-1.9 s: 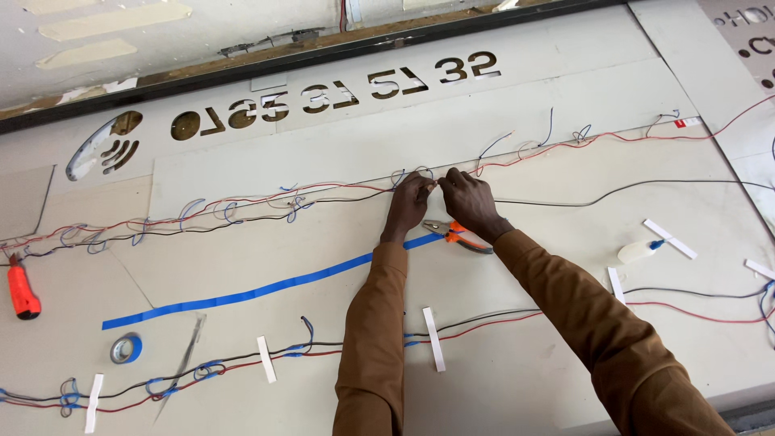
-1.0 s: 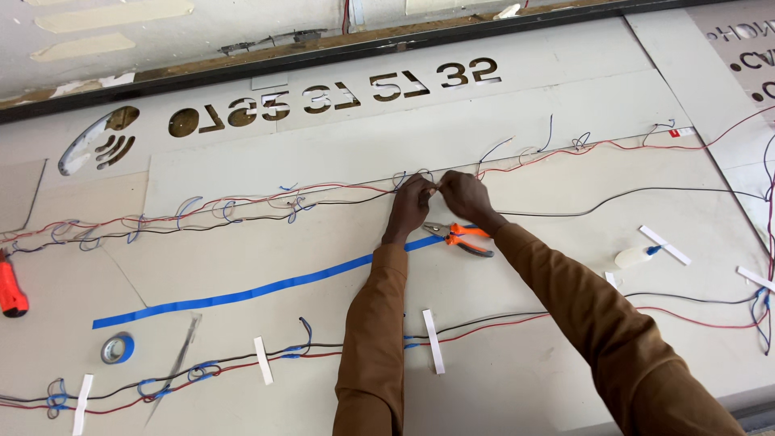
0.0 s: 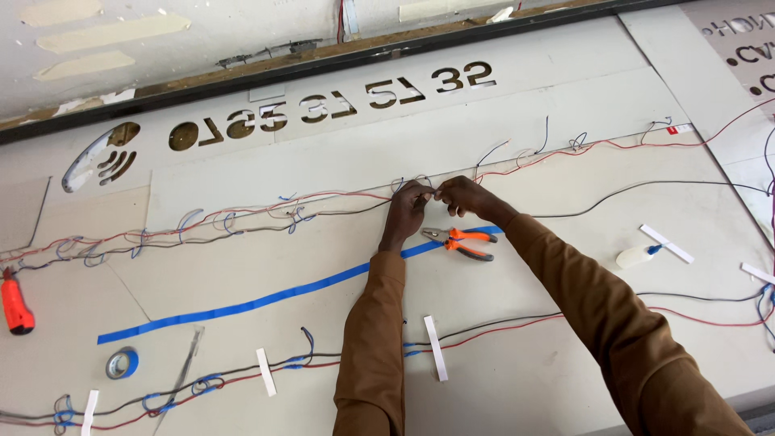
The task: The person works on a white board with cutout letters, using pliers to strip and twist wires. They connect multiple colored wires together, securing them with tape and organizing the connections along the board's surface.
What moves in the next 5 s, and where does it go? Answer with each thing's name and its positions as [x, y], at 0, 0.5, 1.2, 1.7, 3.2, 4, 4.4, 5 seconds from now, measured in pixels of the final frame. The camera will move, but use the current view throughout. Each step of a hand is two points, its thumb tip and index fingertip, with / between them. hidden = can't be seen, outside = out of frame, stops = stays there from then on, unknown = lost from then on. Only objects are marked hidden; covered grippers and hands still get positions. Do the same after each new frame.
orange-handled pliers: [455, 240] [455, 240] [455, 240] [455, 240] [530, 211] [513, 196] [517, 188] [525, 187]
long red wire: [434, 193] [433, 191] [433, 192] [440, 190] [490, 181] [498, 173] [501, 175] [505, 175]
left hand: [435, 190]/[445, 192] [435, 189]/[444, 190] [435, 191]/[443, 192] [445, 193]/[456, 188] [475, 175]/[485, 175] [483, 163]/[488, 164] [483, 162]/[495, 161] [486, 164]/[493, 156]
right hand: [436, 196]/[432, 194] [436, 196]/[441, 198] [439, 197]/[439, 197] [436, 197]/[435, 210] [515, 222]/[508, 208] [500, 211]/[491, 194] [495, 204]/[489, 196] [511, 200]/[506, 184]

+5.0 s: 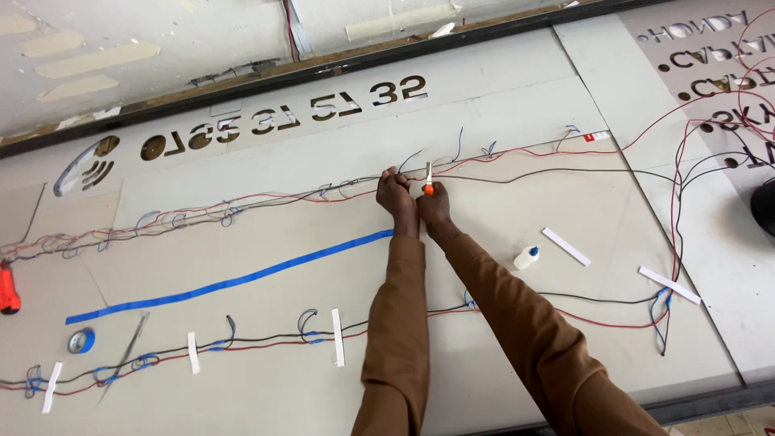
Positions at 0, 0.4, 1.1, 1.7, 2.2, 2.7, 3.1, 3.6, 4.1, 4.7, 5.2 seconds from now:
orange-handled pliers: [429, 187] [426, 188] [421, 224] stops
left hand: [386, 166]/[393, 158] [421, 177]/[424, 174] [413, 149]/[414, 152] [416, 168]/[416, 167] [417, 166]/[417, 167] [418, 173]/[416, 174] [418, 174]/[415, 176] [404, 182]/[400, 164] [405, 176]/[403, 166] [411, 177]/[407, 175] [412, 178]/[405, 177]
right hand: [418, 199]/[417, 184] [417, 207]/[411, 190] [403, 139]/[411, 140] [417, 187]/[419, 188] [413, 160]/[415, 170] [428, 193]/[435, 200] [424, 184]/[421, 175] [414, 174]/[408, 174] [410, 172]/[407, 176] stops

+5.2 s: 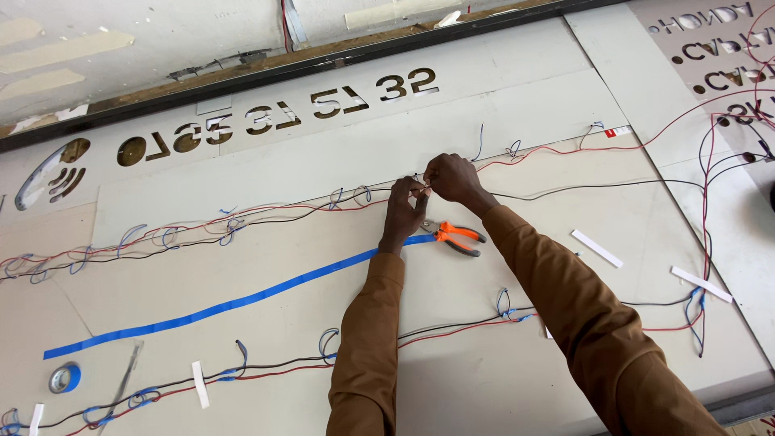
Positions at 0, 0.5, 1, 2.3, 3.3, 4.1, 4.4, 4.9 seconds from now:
right hand: [428, 182]/[422, 187] [425, 181]/[423, 176] [423, 196]/[425, 192] [434, 200]/[423, 195] [418, 198]/[422, 199] [426, 199]/[413, 181] [422, 186]/[424, 191] [427, 194]/[431, 177]

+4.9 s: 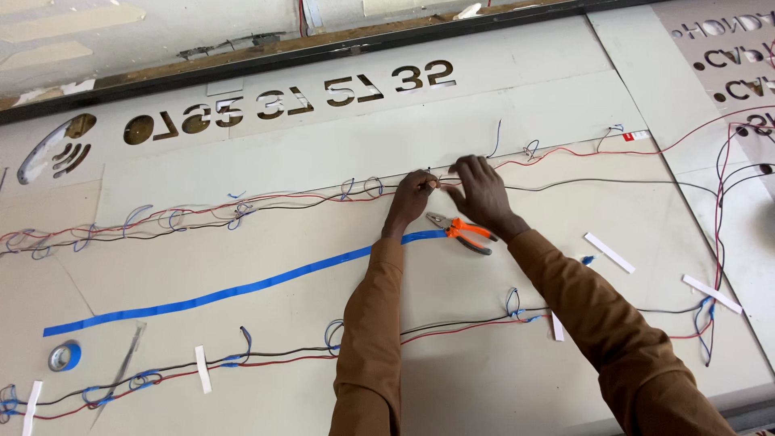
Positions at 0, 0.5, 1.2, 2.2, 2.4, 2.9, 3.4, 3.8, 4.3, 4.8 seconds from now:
right hand: [442, 190]/[447, 173] [444, 178]/[445, 179] [447, 197]/[449, 181] [444, 187]/[447, 175] [446, 194]/[446, 184] [453, 195]/[441, 188] [449, 200]/[436, 177] [434, 183]/[438, 190] [445, 182]/[446, 168] [446, 192]/[441, 190]

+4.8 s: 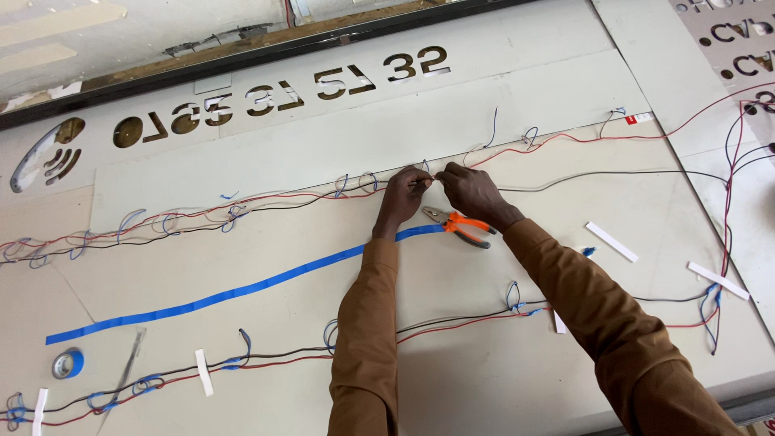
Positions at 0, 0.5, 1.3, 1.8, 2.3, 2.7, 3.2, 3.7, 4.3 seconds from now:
right hand: [442, 186]/[438, 184] [432, 188]/[431, 186] [436, 164]/[437, 161] [429, 176]/[429, 179] [426, 168]/[424, 168] [436, 174]/[427, 173] [429, 173]/[422, 183] [430, 177]/[430, 179] [429, 175]/[434, 179]

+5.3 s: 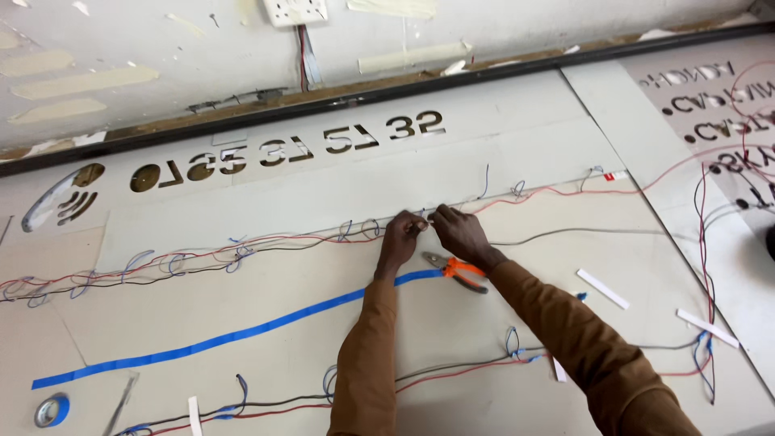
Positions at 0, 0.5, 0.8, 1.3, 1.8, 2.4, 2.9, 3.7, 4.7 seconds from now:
orange-handled pliers: [452, 268] [452, 268] [452, 268] [452, 268] [452, 271] [571, 239] [620, 218] [526, 232] [531, 237]
long red wire: [427, 222] [430, 225] [429, 220] [432, 221] [446, 204] stops
long black wire: [511, 243] [511, 243] [511, 243] [511, 243] [466, 255] [541, 241] [610, 209] [571, 186] [570, 234]
left hand: [430, 218]/[434, 220] [434, 219]/[439, 222] [429, 217]/[434, 221] [436, 218]/[441, 222] [446, 233]/[444, 234] [459, 208]/[459, 214] [478, 191]/[479, 192] [481, 182]/[476, 182] [477, 219]/[489, 228]
right hand: [431, 223]/[433, 226] [425, 223]/[425, 231] [433, 217]/[432, 214] [429, 228]/[430, 238] [445, 286]/[447, 259] [545, 244]/[534, 242] [583, 231]/[579, 225] [505, 246]/[500, 238] [513, 253]/[507, 244]

